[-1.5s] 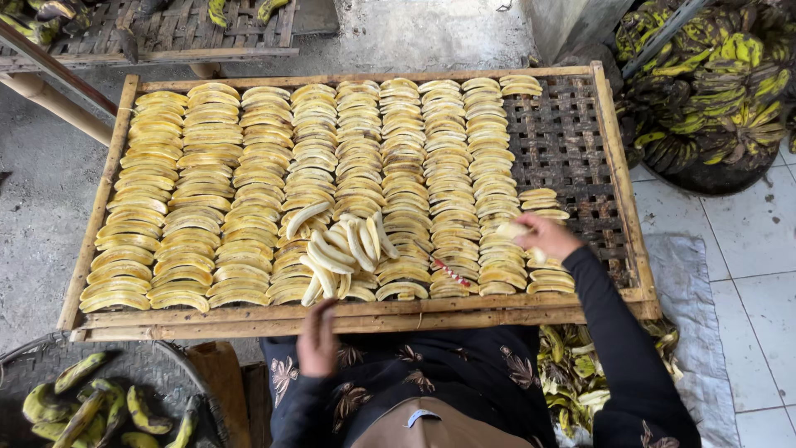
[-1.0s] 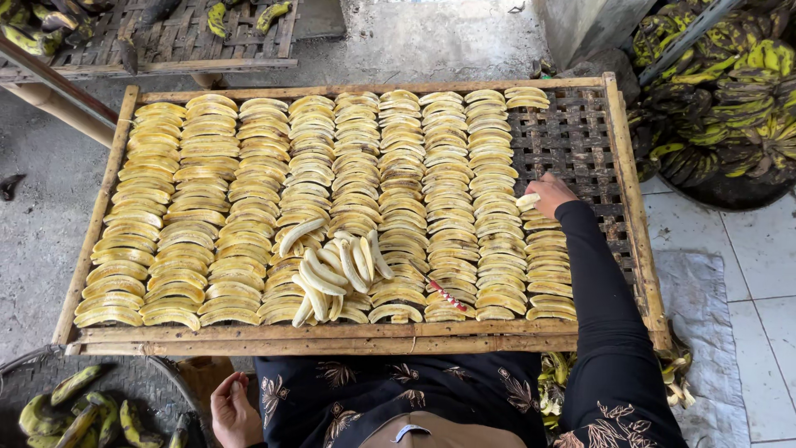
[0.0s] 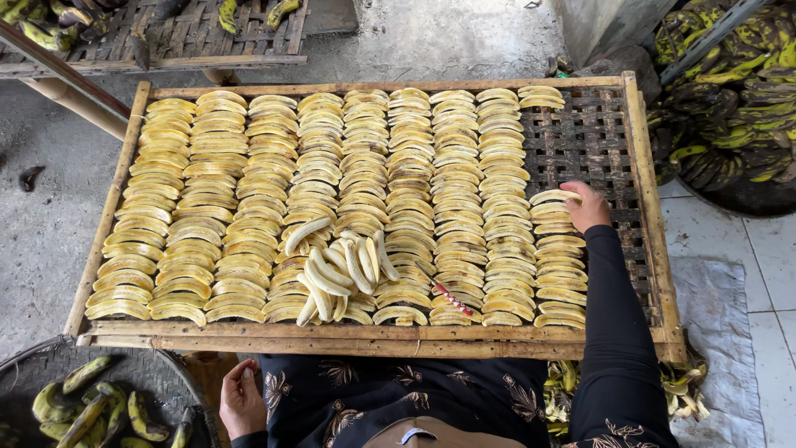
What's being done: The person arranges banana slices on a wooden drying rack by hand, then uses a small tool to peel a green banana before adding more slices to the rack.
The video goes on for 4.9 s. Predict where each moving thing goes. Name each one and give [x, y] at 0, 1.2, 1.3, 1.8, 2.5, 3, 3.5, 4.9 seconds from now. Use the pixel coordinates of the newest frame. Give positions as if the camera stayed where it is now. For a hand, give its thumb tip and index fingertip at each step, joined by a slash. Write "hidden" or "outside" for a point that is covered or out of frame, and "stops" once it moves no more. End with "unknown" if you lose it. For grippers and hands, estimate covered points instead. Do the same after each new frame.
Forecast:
peeled sliced banana: hidden [366, 251] [367, 249] [490, 199] [533, 184] [540, 189] hidden hidden
peeled sliced banana: hidden hidden hidden [383, 254] [383, 254] [363, 248] [476, 190] [552, 175]
peeled sliced banana: hidden hidden hidden hidden hidden hidden [383, 253] [396, 236]
left hand: [248, 370]/[248, 363] [401, 349]/[407, 330] [400, 348]/[407, 330] [397, 347]/[406, 327] [400, 343]/[408, 327] stops
right hand: [565, 199]/[564, 185] [361, 276]/[372, 261] [359, 275]/[372, 263] [497, 195]/[494, 187] [545, 180]/[538, 176] [357, 259]/[365, 240] [492, 196]/[495, 191] [408, 248]/[402, 230]

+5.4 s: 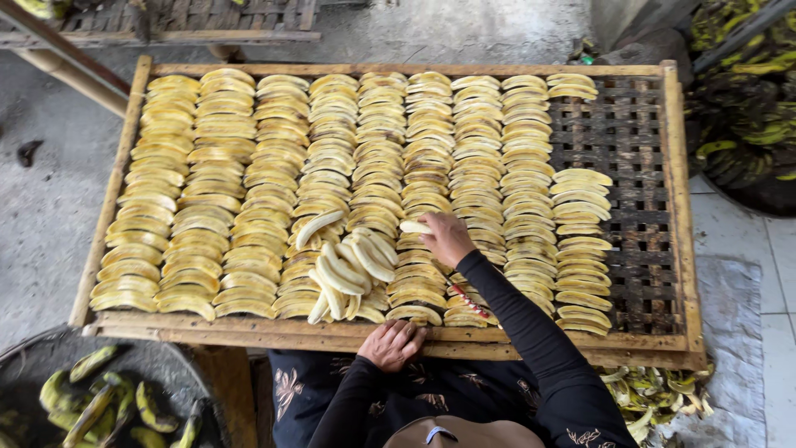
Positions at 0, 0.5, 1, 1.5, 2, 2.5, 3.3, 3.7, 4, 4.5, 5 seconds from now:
peeled sliced banana: [417, 228] [568, 156] [584, 142] [578, 146] [574, 150] [582, 149] [582, 149] hidden hidden hidden hidden
peeled sliced banana: hidden hidden hidden hidden hidden [361, 252] [474, 180] [577, 128] [565, 124] [586, 101] [570, 120]
right hand: [422, 236]/[425, 221] [570, 166]/[577, 153] [586, 155]/[592, 146] [588, 151]/[597, 142] [569, 151]/[577, 140] [379, 274]/[366, 245] [472, 195]/[474, 179] [581, 141]/[581, 131] [575, 136]/[568, 126] [584, 115]/[589, 106] [582, 129]/[587, 126]

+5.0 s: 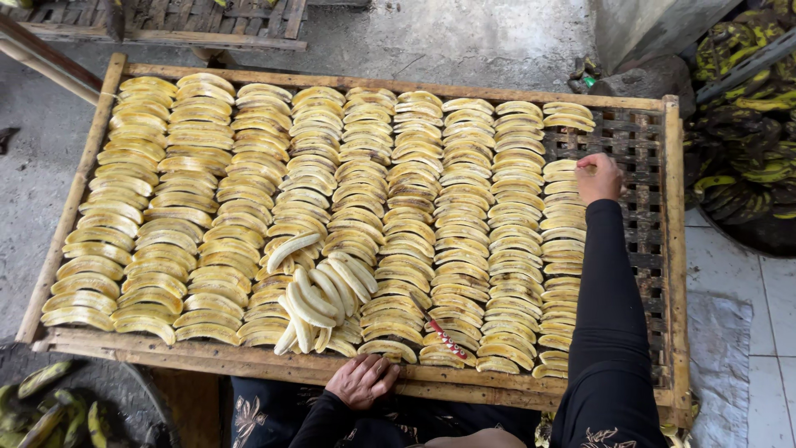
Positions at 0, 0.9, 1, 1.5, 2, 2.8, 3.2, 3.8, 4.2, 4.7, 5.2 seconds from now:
peeled sliced banana: hidden [331, 271] [334, 270] [539, 175] [562, 147] [583, 139] [576, 145] [576, 146] [576, 146] hidden hidden
peeled sliced banana: hidden hidden hidden [372, 274] [372, 274] [372, 274] [372, 274] [357, 268] [419, 233] [567, 133] [606, 108]
right hand: [578, 169]/[583, 166] [359, 270]/[357, 257] [362, 272]/[359, 256] [546, 181]/[549, 170] [571, 155]/[570, 143] [597, 139]/[601, 133] [598, 148]/[602, 142] [372, 280]/[359, 256] [433, 241]/[426, 228] [587, 135]/[572, 125] [599, 112]/[610, 108]

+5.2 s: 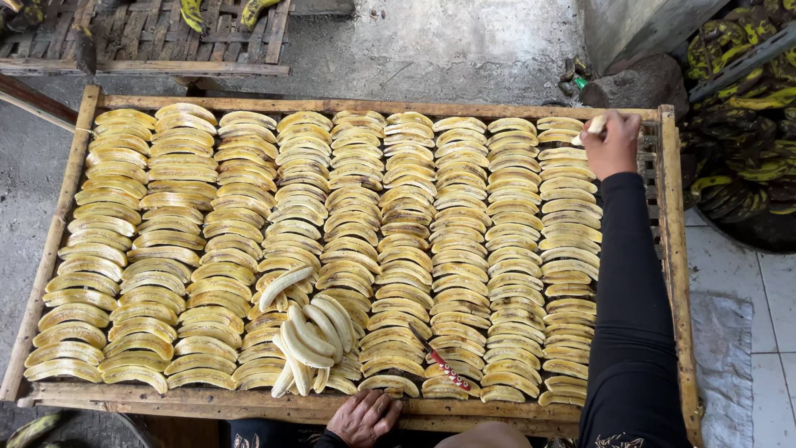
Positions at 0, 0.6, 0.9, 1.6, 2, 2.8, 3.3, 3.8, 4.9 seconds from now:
peeled sliced banana: [590, 129] [568, 144] [571, 145] [564, 147] [555, 154] hidden hidden hidden hidden
peeled sliced banana: hidden hidden hidden hidden hidden [281, 352] [287, 350] [338, 357] [620, 402]
left hand: [386, 418]/[398, 403] [389, 417]/[399, 403] [388, 415]/[398, 401] [387, 418]/[397, 404] [388, 425]/[396, 411] [391, 425]/[401, 413] [386, 426]/[395, 410] [388, 445]/[393, 429] [384, 441]/[388, 425]
right hand: [582, 134]/[593, 130] [577, 151]/[583, 142] [587, 148]/[595, 137] [557, 158]/[548, 146] [509, 191]/[508, 181] [297, 369]/[279, 352] [297, 359]/[295, 343] [351, 351]/[352, 322] [613, 402]/[615, 385]

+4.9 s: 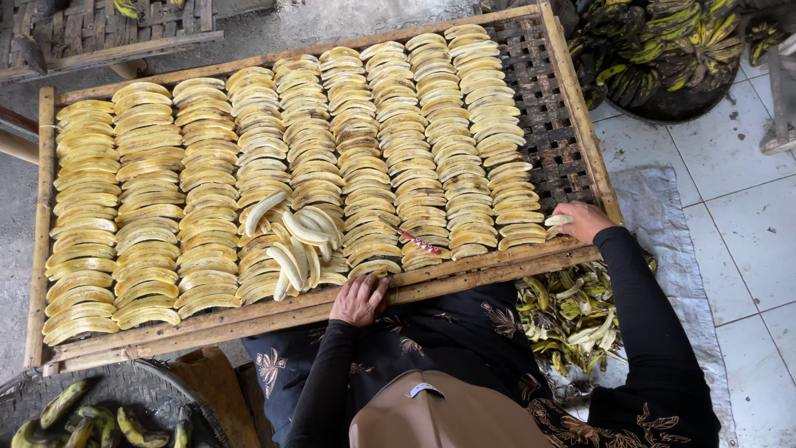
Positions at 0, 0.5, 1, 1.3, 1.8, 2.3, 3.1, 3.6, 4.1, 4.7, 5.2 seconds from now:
peeled sliced banana: [560, 220] [571, 213] [563, 216] [576, 213] [576, 213] [576, 213] hidden hidden hidden hidden hidden
peeled sliced banana: [303, 229] [303, 229] [303, 229] [303, 229] [294, 222] [472, 207] [563, 205] [586, 185] [567, 194] stops
right hand: [558, 229]/[557, 217] [581, 216]/[584, 209] [570, 210]/[571, 207] [399, 239]/[398, 228] [314, 238]/[298, 230] [502, 208]/[486, 196] [560, 220]/[558, 203] [580, 192]/[589, 183] [574, 201]/[578, 196] [378, 232]/[377, 216] [318, 229]/[331, 205]

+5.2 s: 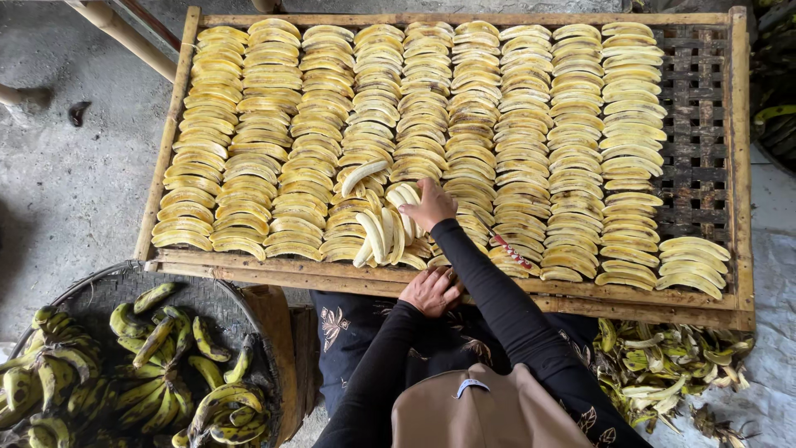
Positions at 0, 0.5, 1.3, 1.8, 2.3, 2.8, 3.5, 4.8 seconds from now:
peeled sliced banana: [404, 209] [428, 189] [672, 231] [719, 208] [680, 220] [695, 220] [695, 220] hidden
peeled sliced banana: hidden [400, 219] [400, 219] [400, 219] [400, 219] [400, 219] [390, 214] [679, 199]
right hand: [401, 208]/[420, 186] [425, 200]/[434, 187] [671, 241]/[677, 229] [706, 217]/[717, 207] [701, 223]/[713, 220] [597, 205]/[606, 199] [389, 227]/[401, 208] [682, 209]/[687, 200]

